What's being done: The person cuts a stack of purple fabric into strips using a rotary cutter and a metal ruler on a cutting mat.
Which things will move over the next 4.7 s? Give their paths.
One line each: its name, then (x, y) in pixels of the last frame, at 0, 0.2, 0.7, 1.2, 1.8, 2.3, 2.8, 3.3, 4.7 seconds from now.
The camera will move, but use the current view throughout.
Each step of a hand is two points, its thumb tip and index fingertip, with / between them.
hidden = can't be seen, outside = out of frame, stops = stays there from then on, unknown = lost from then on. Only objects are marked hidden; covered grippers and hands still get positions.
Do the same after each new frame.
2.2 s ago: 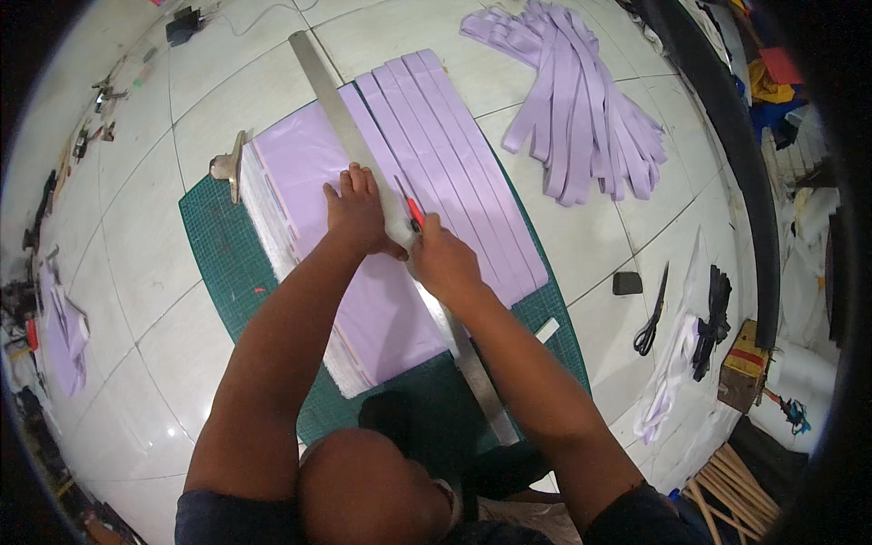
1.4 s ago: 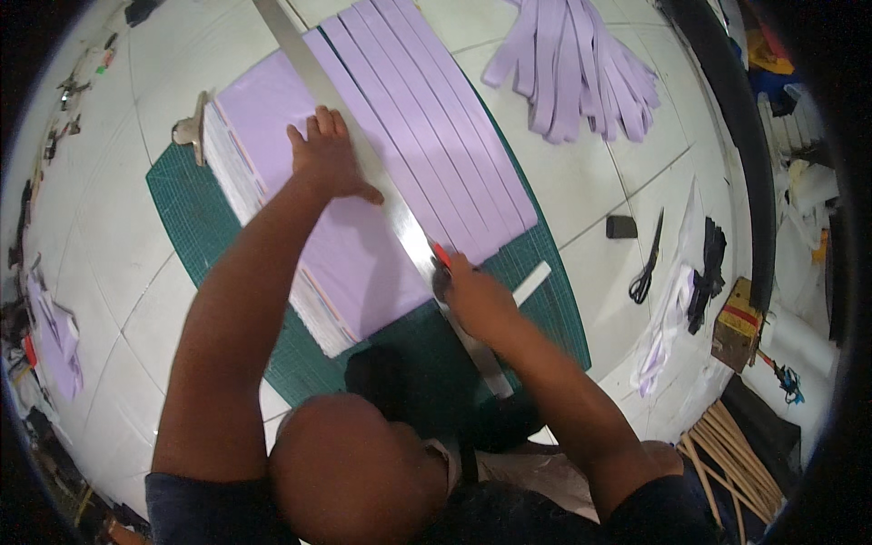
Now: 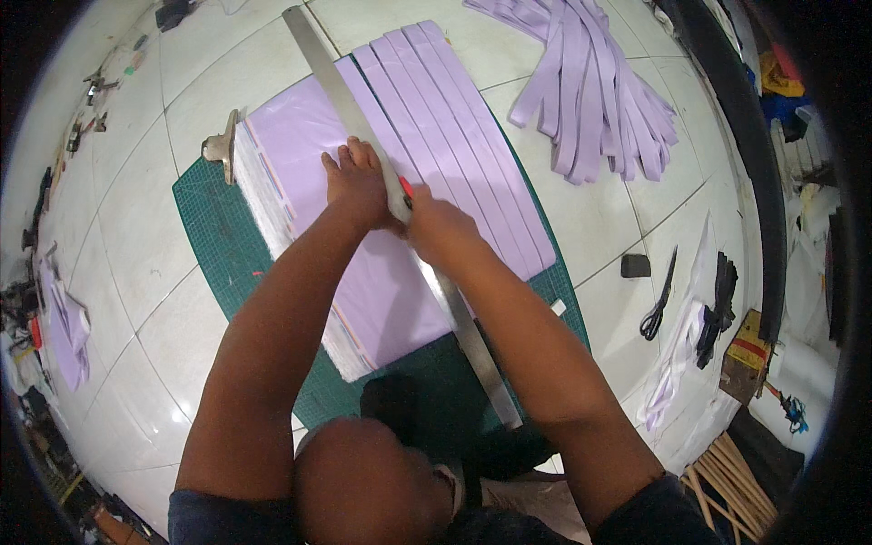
red utility knife: (406, 189) (455, 275) (530, 330) (516, 300) (446, 220) (400, 187) (478, 328) (639, 303) (593, 261)
long metal ruler: (395, 199) (410, 227) (406, 228) (404, 220) (402, 209) (391, 202) (408, 230) (410, 232) (384, 192)
right hand: (413, 218)/(423, 203) (467, 301)/(471, 288) (515, 358)/(529, 353) (477, 299)/(491, 304) (444, 251)/(459, 240) (403, 219)/(418, 206) (483, 355)/(493, 344) (629, 307)/(649, 293) (582, 275)/(579, 273)

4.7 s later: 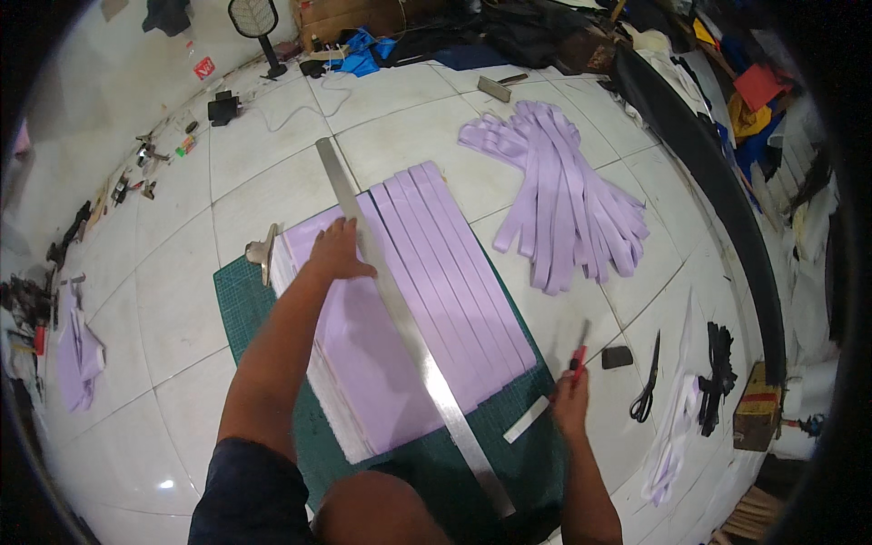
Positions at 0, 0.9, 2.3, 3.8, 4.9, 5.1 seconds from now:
red utility knife: (578, 358) (373, 212) (397, 226) (434, 322) (370, 213) (371, 208)
long metal ruler: (396, 307) (388, 281) (392, 281) hidden (389, 283) (391, 281)
right hand: (568, 372)/(567, 371) (375, 236)/(386, 227) (399, 252)/(411, 244) (442, 340)/(457, 335) (371, 241)/(384, 229) (375, 228)/(384, 222)

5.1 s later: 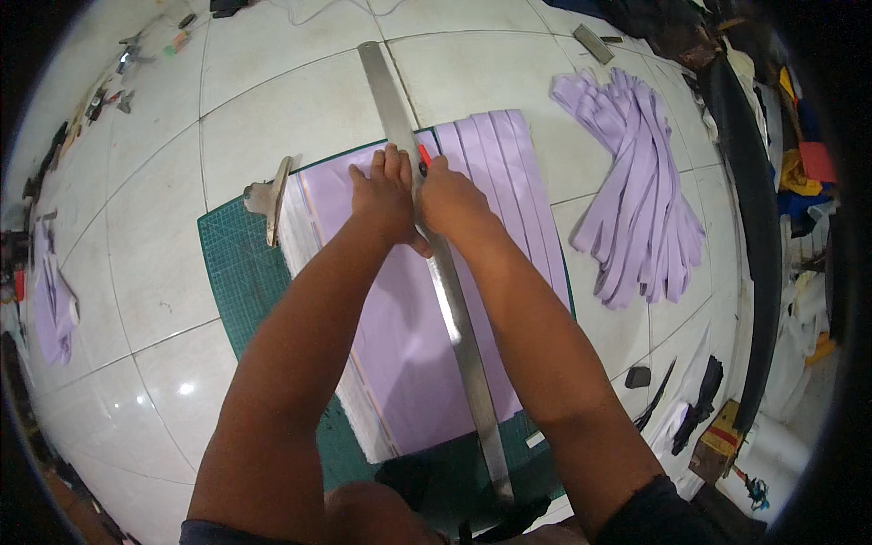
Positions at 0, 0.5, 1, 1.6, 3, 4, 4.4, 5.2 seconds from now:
red utility knife: (425, 157) (466, 290) (509, 454) (538, 471) (432, 195) (493, 419) (510, 463) (488, 448)
long metal ruler: (436, 256) (439, 272) (448, 299) (436, 288) (432, 271) (431, 290) (430, 297) (444, 287)
left hand: (421, 255)/(401, 154) (417, 255)/(397, 152) (409, 248)/(395, 148) (416, 141)/(399, 125) (433, 141)/(420, 139) (419, 129)/(407, 125) (418, 124)/(403, 115) (380, 174)/(370, 148)
right hand: (427, 186)/(439, 179) (474, 328)/(482, 311) (509, 477)/(519, 472) (528, 490)/(537, 484) (438, 241)/(446, 226) (499, 447)/(506, 443) (502, 484)/(517, 480) (472, 457)/(488, 447)

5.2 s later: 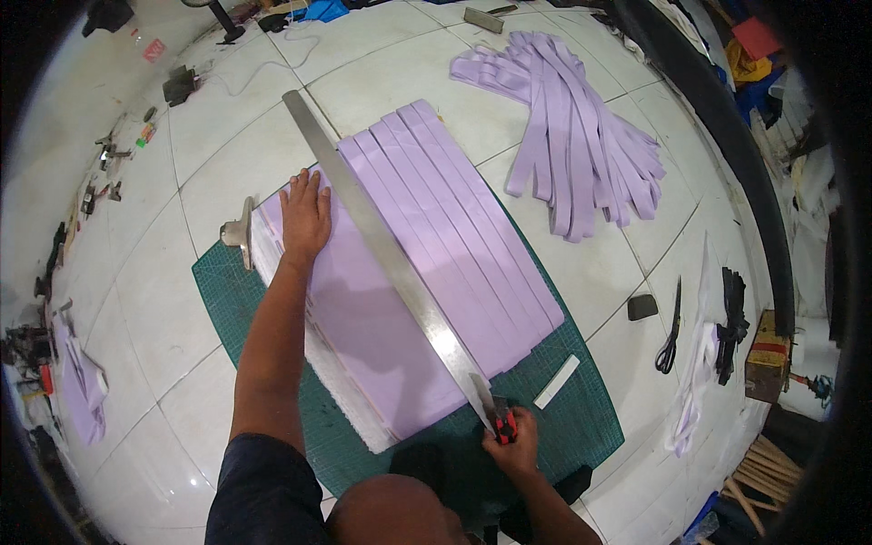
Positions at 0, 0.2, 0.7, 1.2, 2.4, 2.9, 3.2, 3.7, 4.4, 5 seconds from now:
red utility knife: (500, 422) (485, 422) (477, 416) (473, 412) (667, 359) (639, 325) (624, 318) (640, 321) (648, 322) (651, 359)
long metal ruler: (398, 267) (381, 274) (381, 273) (376, 276) (435, 343) stops
left hand: (324, 192)/(313, 174) (320, 191)/(308, 171) (326, 194)/(314, 174) (322, 194)/(310, 175) (389, 407)/(380, 409) (384, 527)/(397, 522) (333, 496)/(344, 484) (395, 507)/(381, 497) (378, 505)/(377, 490) (404, 363)/(388, 325)
right hand: (485, 435)/(499, 422) (473, 442)/(491, 423) (468, 437)/(485, 419) (466, 437)/(484, 416) (664, 361)/(654, 366) (637, 330)/(624, 339) (630, 333)/(620, 338) (641, 327)/(627, 336) (638, 339)/(645, 319) (641, 379)/(647, 357)

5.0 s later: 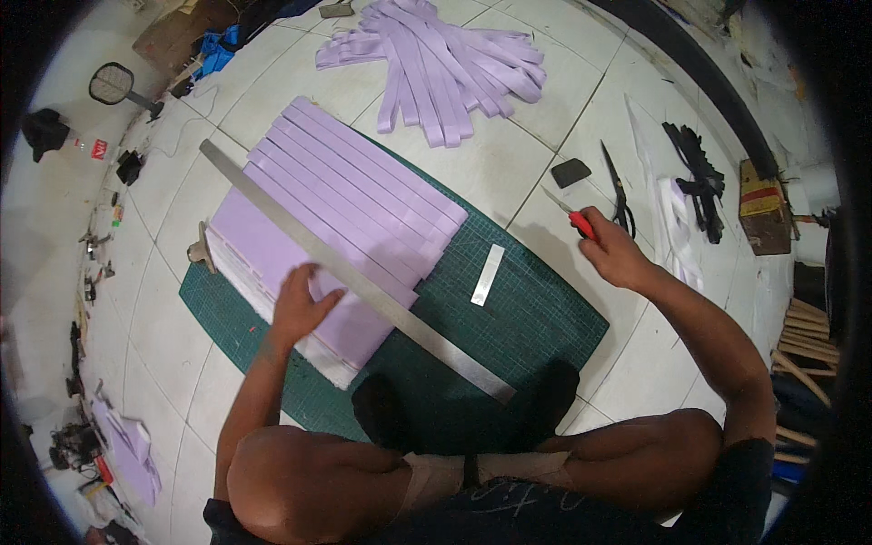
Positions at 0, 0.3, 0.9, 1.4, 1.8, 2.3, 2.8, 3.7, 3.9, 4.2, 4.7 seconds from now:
red utility knife: (579, 221) (526, 224) (491, 260) (477, 261) (479, 261) (490, 258) (357, 136) (299, 126) (300, 126) (299, 126) (346, 118)
long metal ruler: (341, 268) (340, 265) (339, 268) (338, 267) (337, 266) (315, 246) (298, 227) (278, 214) (278, 215) (278, 216) (302, 230)
small white measuring strip: (488, 275) (489, 273) (439, 283) (432, 284) (435, 283) (439, 284) (301, 168) (262, 157) (262, 156) (261, 157) (287, 149)
left hand: (339, 298)/(318, 272) (351, 283)/(312, 236) (355, 288)/(312, 235) unknown
right hand: (575, 243)/(576, 220) (504, 251)/(517, 231) (460, 270)/(473, 257) (447, 271)/(462, 257) (449, 269)/(462, 256) (462, 265)/(473, 255) (333, 151)/(344, 147) (282, 141)/(291, 136) (283, 141)/(292, 136) (282, 141)/(291, 137) (324, 128)/(332, 126)

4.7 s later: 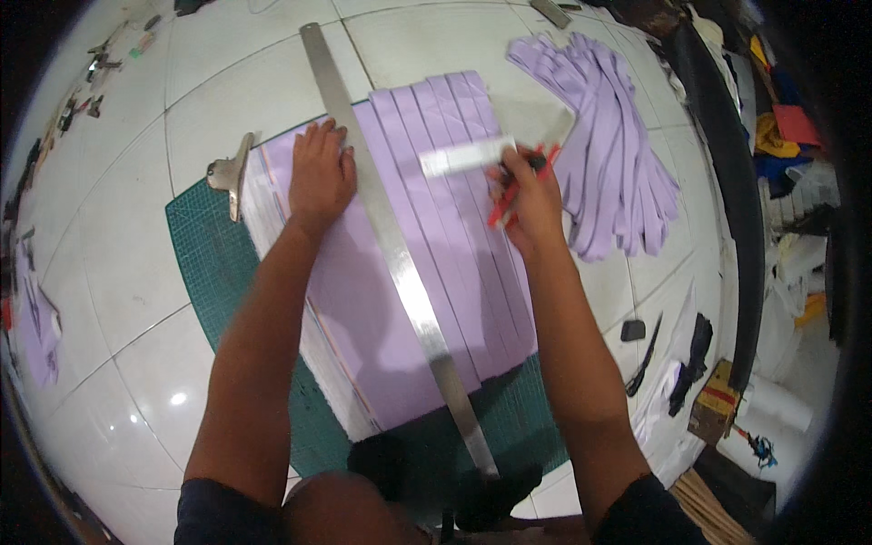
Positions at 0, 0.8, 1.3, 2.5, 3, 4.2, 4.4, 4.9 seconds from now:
red utility knife: (535, 166) (535, 375) (531, 373) (540, 378) (555, 376) (409, 254) (443, 334) (484, 417)
long metal ruler: (392, 245) (396, 289) (390, 285) (387, 289) (401, 285) (395, 272) (407, 287) (413, 297)
small white measuring strip: (467, 157) (502, 385) (500, 383) (517, 393) (530, 421) (557, 418) stops
left hand: (345, 151)/(340, 130) (351, 200)/(329, 118) (344, 196)/(328, 117) (342, 197)/(331, 120) (380, 259)/(351, 192) (386, 282)/(360, 179) stops
right hand: (506, 155)/(506, 153) (516, 369)/(520, 359) (512, 367)/(516, 358) (523, 372)/(524, 364) (539, 388)/(549, 372) (414, 289)/(424, 273) (450, 363)/(455, 348) (493, 442)/(499, 431)

